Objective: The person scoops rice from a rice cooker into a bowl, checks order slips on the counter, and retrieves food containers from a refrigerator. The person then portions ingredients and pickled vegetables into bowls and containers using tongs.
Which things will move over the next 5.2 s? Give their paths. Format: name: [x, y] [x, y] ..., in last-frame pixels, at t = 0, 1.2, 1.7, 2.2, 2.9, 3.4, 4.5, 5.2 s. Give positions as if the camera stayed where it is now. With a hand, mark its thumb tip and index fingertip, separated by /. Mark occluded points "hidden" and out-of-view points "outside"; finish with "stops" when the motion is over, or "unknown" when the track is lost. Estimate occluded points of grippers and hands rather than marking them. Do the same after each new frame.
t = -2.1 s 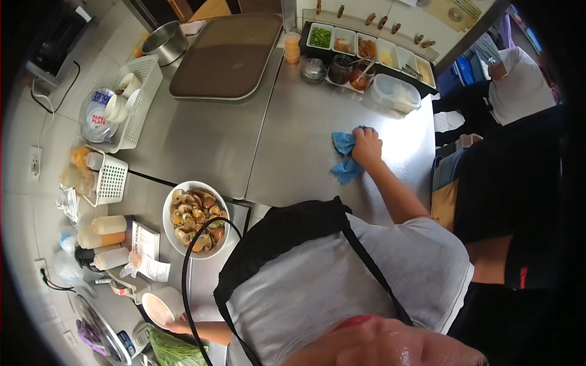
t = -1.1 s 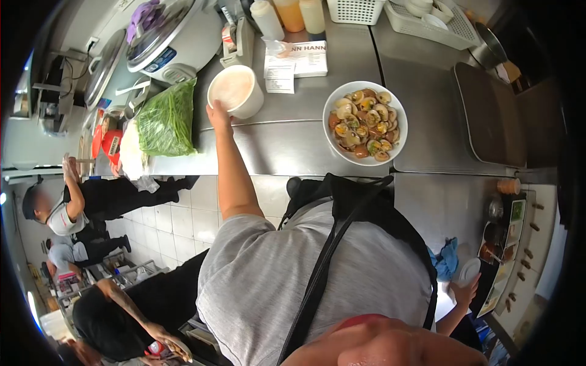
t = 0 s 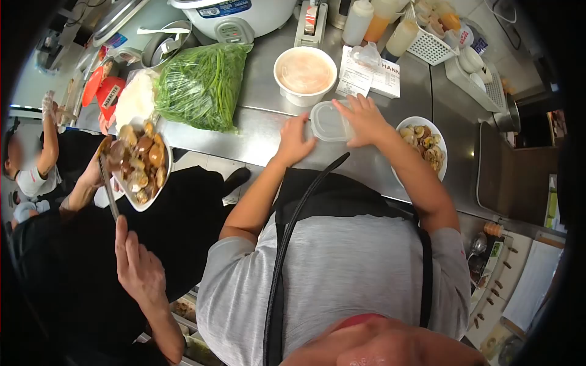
clear rectangular plastic container: [337, 122] hidden hidden [342, 112] [381, 141] hidden [358, 120] [358, 120]
small steel tongs: [470, 315] [470, 315] [470, 315] [470, 315] [465, 313] [484, 296] [476, 299] [464, 328]
left hand: [308, 131]/[300, 119] [418, 149]/[420, 142] [428, 140]/[440, 121] [369, 141]/[369, 113] [466, 174]/[462, 158] [463, 144]/[457, 129] [459, 244]/[448, 246] [448, 279]/[447, 261]
right hand: [351, 137]/[335, 100] [332, 127]/[333, 103] [348, 126]/[356, 105] [451, 231]/[451, 219] [460, 321]/[460, 320] [471, 307]/[473, 307] [463, 300]/[465, 300] [454, 327]/[454, 324]

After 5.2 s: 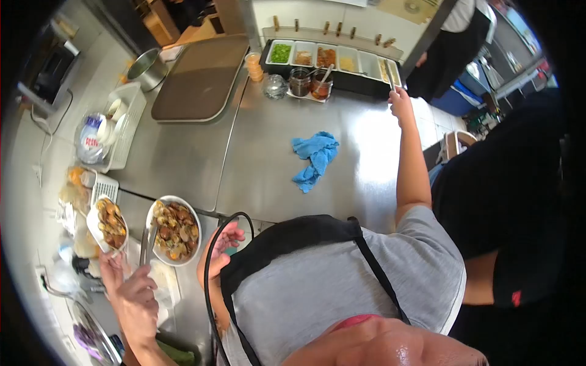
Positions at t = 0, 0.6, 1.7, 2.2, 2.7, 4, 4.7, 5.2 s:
round translucent lid: [141, 316] [141, 316] [141, 316] [141, 316] [141, 316] [153, 311] [133, 323] [137, 329]
large white bowl of clams: [174, 231] [174, 231] [231, 149] [261, 116] stops
small steel tongs: [390, 76] [373, 72] [367, 70] hidden hidden hidden hidden hidden
left hand: [227, 260]/[234, 223] [230, 264]/[223, 244] [225, 178]/[221, 171] [190, 210]/[180, 206] [153, 344]/[148, 344] [161, 325]/[148, 321] outside outside
right hand: [390, 92]/[389, 90] [385, 68]/[389, 65] [347, 103]/[348, 99] [362, 56]/[367, 54] [197, 198]/[189, 188] [125, 324]/[130, 319] [130, 346]/[129, 344] [133, 357]/[133, 353]

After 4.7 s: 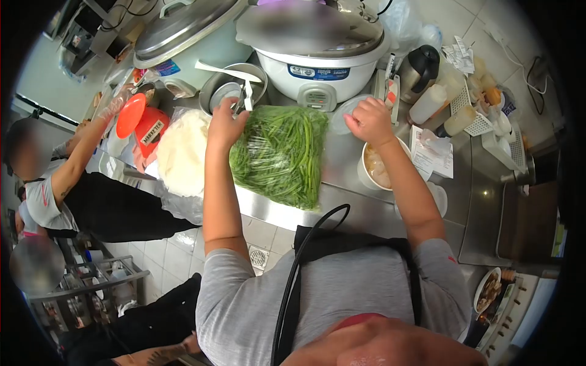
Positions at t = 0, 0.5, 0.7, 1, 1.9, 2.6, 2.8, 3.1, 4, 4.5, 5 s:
serrated steel tongs: [240, 99] [222, 97] [202, 95] [206, 108] [513, 173] [503, 208] [502, 207] [502, 204] [501, 204] [503, 205] [463, 172]
small white bowl: hidden hidden hidden hidden hidden hidden hidden hidden [514, 143] [492, 178] [355, 198]
small white bowl: hidden hidden hidden hidden hidden hidden hidden hidden [517, 151] [509, 186] [370, 208]
left hand: [242, 111]/[238, 100] [204, 97]/[198, 87] [199, 119]/[190, 112] [201, 140]/[193, 140] [432, 198]/[434, 187] [514, 151]/[513, 147] [508, 152]/[503, 145] [509, 155]/[503, 147] [516, 148]/[513, 141] [492, 190]/[490, 180] [358, 213]/[358, 205]
right hand: [349, 116]/[360, 120] [347, 128]/[358, 133] [342, 150]/[353, 155] [332, 182]/[341, 184] [504, 188]/[504, 179] [497, 206]/[497, 203] [498, 205]/[497, 202] [497, 204]/[497, 201] [496, 204]/[496, 201] [498, 204]/[497, 200] [478, 189]/[475, 178]

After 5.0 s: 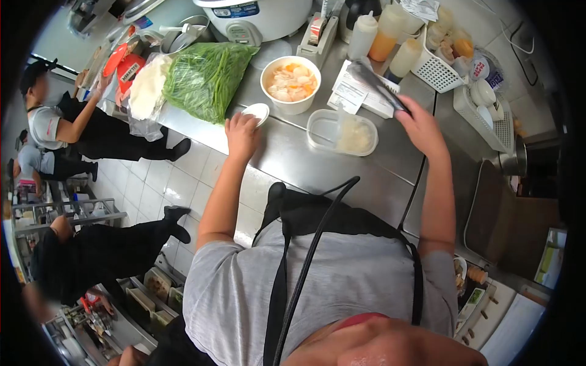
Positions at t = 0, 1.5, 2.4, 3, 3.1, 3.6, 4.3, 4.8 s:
serrated steel tongs: [377, 87] [277, 87] [308, 67] [289, 78] [303, 70] [311, 81] [416, 96] [454, 206]
small white bowl: [255, 113] [249, 87] [259, 80] [268, 77] [265, 78] [258, 78] [347, 82] [440, 139]
left hand: [259, 130]/[258, 120] [253, 106]/[225, 58] [263, 96]/[238, 48] [271, 95]/[244, 44] [268, 95]/[242, 46] [262, 93]/[238, 47] [348, 104]/[343, 36] [442, 148]/[453, 113]
right hand: [404, 111]/[400, 99] [299, 99]/[302, 92] [329, 84]/[329, 79] [315, 89]/[319, 80] [322, 85]/[328, 79] [328, 92]/[332, 88] [423, 134]/[430, 121] [450, 227]/[458, 219]

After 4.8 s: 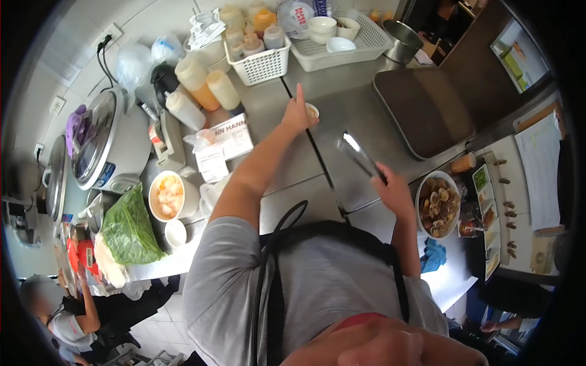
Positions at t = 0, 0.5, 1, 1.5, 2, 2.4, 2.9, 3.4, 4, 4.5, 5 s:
serrated steel tongs: [363, 158] [352, 147] [198, 185] [163, 208] [166, 189] [143, 212] [160, 202] [137, 210] [161, 197] [145, 193] [172, 181]
small white bowl: [309, 114] [312, 88] stops
small white bowl: [177, 233] [177, 233] [175, 234] [180, 230] [154, 227] [153, 209] [147, 214] [153, 209] [148, 215] [150, 215] [176, 190]
left hand: [316, 121]/[296, 85] [311, 79]/[293, 56] [167, 235]/[148, 231] [186, 245]/[158, 227] [160, 240]/[130, 227] [159, 225]/[124, 210] [156, 227]/[123, 217] [159, 225]/[126, 210] [155, 230]/[124, 215] [157, 229]/[125, 214] [183, 209]/[144, 182]
right hand: [375, 180]/[379, 164] [370, 165]/[372, 149] [223, 188]/[216, 171] [174, 205]/[176, 199] [178, 192]/[180, 183] [156, 212]/[154, 200] [165, 196]/[169, 193] [142, 204]/[145, 197] [172, 196]/[175, 189] [154, 192]/[157, 185] [192, 188]/[193, 173]

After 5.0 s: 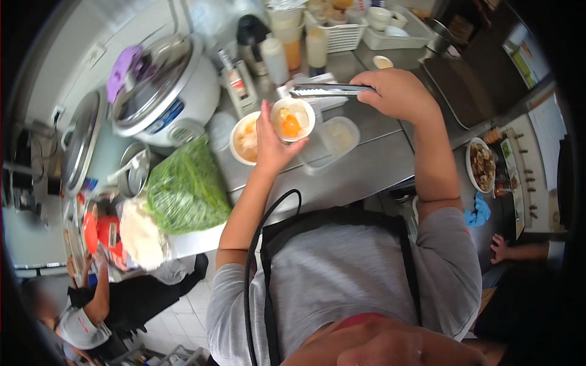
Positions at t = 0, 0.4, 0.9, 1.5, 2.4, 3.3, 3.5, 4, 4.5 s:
serrated steel tongs: [331, 90] [465, 67] [457, 94] [416, 63] hidden [305, 89] [294, 107] [238, 182] [245, 156]
small white bowl: [292, 120] [400, 58] [405, 63] [397, 56] stops
left hand: [305, 138]/[264, 101] [405, 73]/[384, 36] [407, 73]/[398, 49] [404, 64]/[390, 41] [423, 46]/[430, 56] [292, 81]/[309, 80] [285, 100]/[300, 96] [222, 183]/[235, 172] [233, 149]/[241, 143]
right hand: [366, 93]/[362, 83] [479, 87]/[477, 77] [469, 107]/[467, 101] [423, 70]/[423, 69] [503, 112]/[502, 113] [498, 90]/[496, 88] [442, 54]/[439, 54] [393, 56]/[389, 54] [378, 55]/[378, 55]

